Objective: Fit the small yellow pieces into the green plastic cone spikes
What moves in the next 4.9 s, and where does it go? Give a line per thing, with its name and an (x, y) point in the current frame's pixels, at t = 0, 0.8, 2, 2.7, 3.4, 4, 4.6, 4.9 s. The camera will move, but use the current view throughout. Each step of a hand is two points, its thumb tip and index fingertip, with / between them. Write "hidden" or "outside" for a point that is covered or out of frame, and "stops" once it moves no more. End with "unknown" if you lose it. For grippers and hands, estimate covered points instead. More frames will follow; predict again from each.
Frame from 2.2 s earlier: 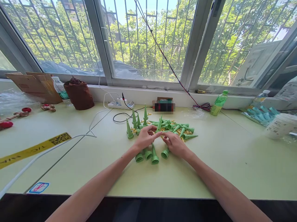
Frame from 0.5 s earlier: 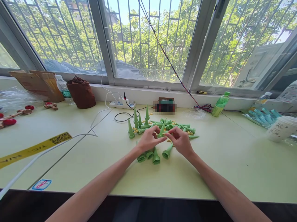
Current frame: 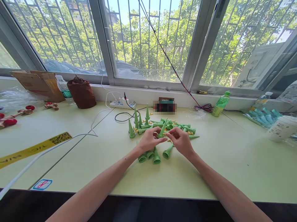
green plastic cone spike: (163, 129) (163, 129) (162, 129) (163, 131) (163, 133) (163, 133) (162, 134) (163, 136)
left hand: (168, 139)/(164, 135) (167, 136)/(164, 134) (166, 137)/(162, 134) (165, 138)/(162, 135) (167, 141)/(163, 138) (168, 140)/(160, 140) (167, 140)/(164, 139) (165, 139)/(168, 136)

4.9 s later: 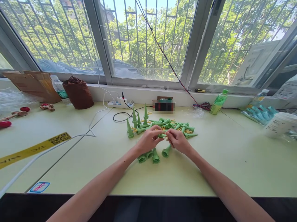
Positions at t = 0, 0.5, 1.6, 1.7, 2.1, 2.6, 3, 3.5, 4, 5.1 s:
green plastic cone spike: (162, 135) (163, 136) (163, 136) (163, 136) (163, 137) (159, 128) (160, 130) (162, 133) (163, 134) (165, 132)
left hand: (164, 138)/(167, 135) (161, 137)/(168, 135) (164, 137)/(165, 137) (164, 138)/(166, 137) (166, 139)/(165, 139) (166, 133)/(162, 137) (166, 136)/(160, 138) (166, 137)/(163, 139) (166, 137)/(166, 136) (164, 135)/(166, 130)
right hand: (166, 132)/(168, 139) (166, 132)/(167, 137) (166, 132)/(168, 139) (167, 132)/(170, 140) (166, 131)/(172, 140) (166, 133)/(163, 130) (165, 133)/(163, 135) (167, 132)/(169, 142) (167, 131)/(172, 142) (169, 128)/(171, 140)

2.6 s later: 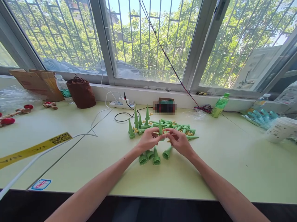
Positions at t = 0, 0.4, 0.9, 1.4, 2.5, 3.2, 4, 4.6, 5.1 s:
green plastic cone spike: (161, 129) (162, 131) (163, 135) (164, 135) (166, 134) (166, 140) (166, 133) stops
left hand: (168, 135)/(164, 138) (168, 137)/(161, 139) (167, 139)/(164, 140) (167, 138)/(167, 137) (165, 136)/(168, 131) (168, 137)/(165, 133) (167, 137)/(168, 129) (163, 128)/(163, 141) (168, 137)/(166, 140)
right hand: (167, 134)/(164, 131) (167, 134)/(165, 137) (168, 133)/(170, 143) (169, 132)/(173, 144) (170, 130)/(172, 141) (170, 131)/(173, 143) (170, 129)/(176, 145) (171, 130)/(172, 141) (171, 130)/(174, 140)

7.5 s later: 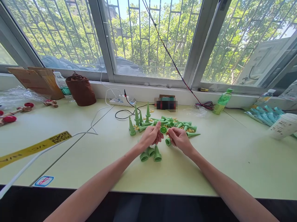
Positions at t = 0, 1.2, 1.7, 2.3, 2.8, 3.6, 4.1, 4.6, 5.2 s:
green plastic cone spike: (163, 130) (167, 127) (168, 129) (169, 130) (169, 128) (168, 136) (168, 138) (166, 132) (167, 130)
left hand: (162, 122)/(163, 139) (169, 134)/(163, 141) (170, 137)/(164, 142) (169, 138)/(170, 135) (167, 130)/(167, 127) (168, 133)/(166, 130) (169, 136)/(168, 129) (168, 134)/(169, 129) (166, 128)/(164, 129)
right hand: (169, 130)/(168, 136) (171, 128)/(173, 138) (171, 128)/(175, 140) (170, 127)/(175, 140) (174, 125)/(174, 136) (171, 128)/(173, 139) (171, 127)/(174, 141) (171, 126)/(173, 140) (173, 126)/(173, 135)

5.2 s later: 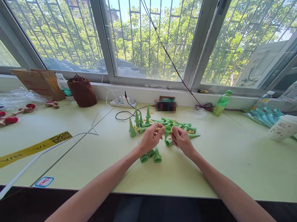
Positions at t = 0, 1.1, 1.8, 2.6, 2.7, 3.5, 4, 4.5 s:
green plastic cone spike: (168, 131) (166, 129) (165, 126) (169, 129) (170, 130) (169, 132) (169, 137) (168, 139)
left hand: (166, 129)/(165, 131) (168, 130)/(169, 137) (168, 131)/(168, 135) (170, 137)/(170, 132) (170, 138)/(171, 132) (168, 131)/(167, 132) (169, 134)/(167, 131) (169, 135)/(170, 129)
right hand: (173, 127)/(173, 136) (170, 131)/(169, 132) (169, 132)/(169, 132) (173, 128)/(175, 138) (173, 128)/(174, 139) (173, 126)/(177, 136) (171, 129)/(173, 138) (171, 128)/(175, 139)

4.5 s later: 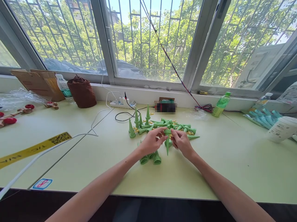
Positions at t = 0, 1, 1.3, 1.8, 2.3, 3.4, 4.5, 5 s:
green plastic cone spike: (168, 140) (167, 131) (164, 133) stops
left hand: (169, 137)/(170, 130) (164, 128)/(163, 142) (163, 127)/(165, 144) (165, 130)/(164, 147) (165, 136)/(160, 146) (169, 143)/(166, 146) (167, 142)/(164, 145) (167, 143)/(164, 144)

